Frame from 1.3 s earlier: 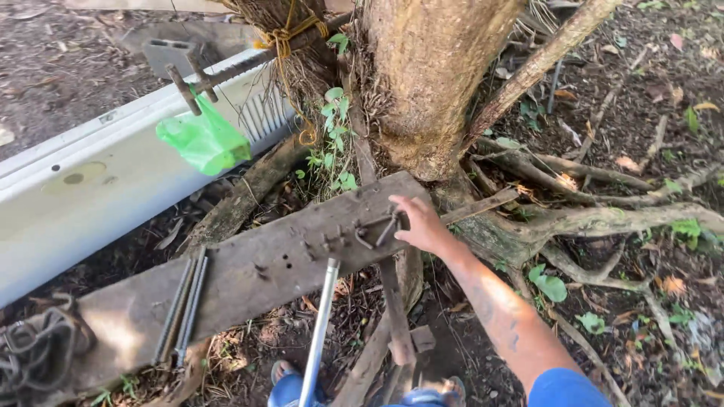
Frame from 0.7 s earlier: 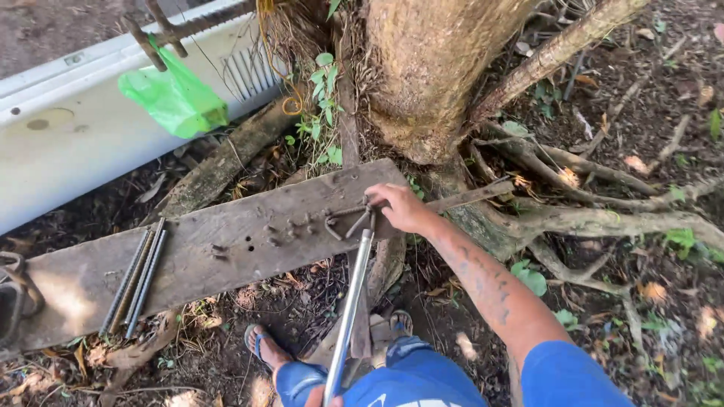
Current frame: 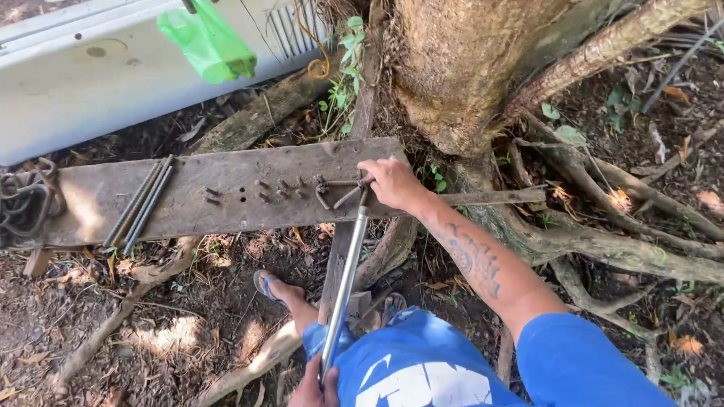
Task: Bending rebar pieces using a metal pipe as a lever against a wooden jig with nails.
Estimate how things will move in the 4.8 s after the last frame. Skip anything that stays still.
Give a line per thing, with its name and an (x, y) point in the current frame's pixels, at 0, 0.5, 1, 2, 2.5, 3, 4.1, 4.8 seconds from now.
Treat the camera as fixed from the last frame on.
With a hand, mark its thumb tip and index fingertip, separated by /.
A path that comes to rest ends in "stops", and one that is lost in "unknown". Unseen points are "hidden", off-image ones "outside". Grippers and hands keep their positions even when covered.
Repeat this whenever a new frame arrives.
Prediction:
shiny metal pipe: (338, 311) (331, 307) (342, 302) (291, 285) (306, 264) (313, 274) (251, 281) (314, 316)
triangular bent rebar piece: (342, 191) (343, 190) (349, 189) (346, 194) (358, 186) (370, 193) (355, 202) (353, 205)
left hand: (336, 371)/(325, 353) (326, 365)/(313, 349) (338, 355)/(334, 342) (280, 308)/(264, 301) (267, 305)/(257, 285) (269, 307)/(256, 302) (259, 347)/(246, 347) (321, 377)/(311, 368)
right hand: (372, 182)/(360, 167) (372, 188)/(362, 165) (380, 198)/(371, 166) (359, 228)/(356, 204) (269, 288)/(266, 282) (263, 294)/(266, 287) (376, 223)/(387, 188) (372, 210)/(376, 181)

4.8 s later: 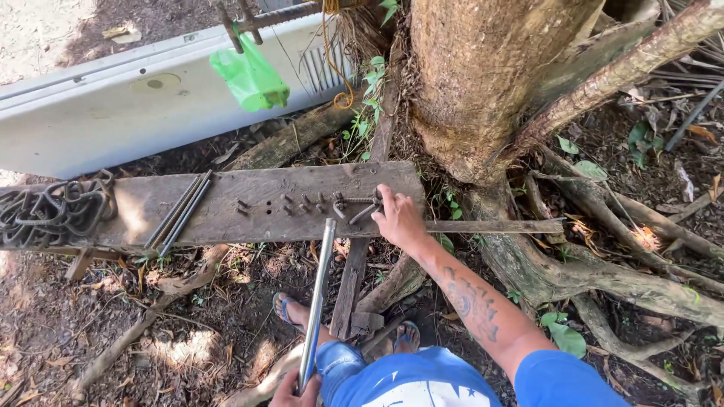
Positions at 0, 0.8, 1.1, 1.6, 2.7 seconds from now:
shiny metal pipe: (315, 317) (319, 301) (321, 297) (325, 295) (323, 286)
left hand: (316, 377)/(307, 368) (324, 354)/(314, 350) (324, 354)/(320, 351) (330, 348)/(328, 350) (327, 349)/(322, 342)
right hand: (374, 215)/(380, 187) (374, 215)/(380, 191) (375, 214)/(386, 186) (383, 203)/(390, 187) (386, 203)/(388, 191)

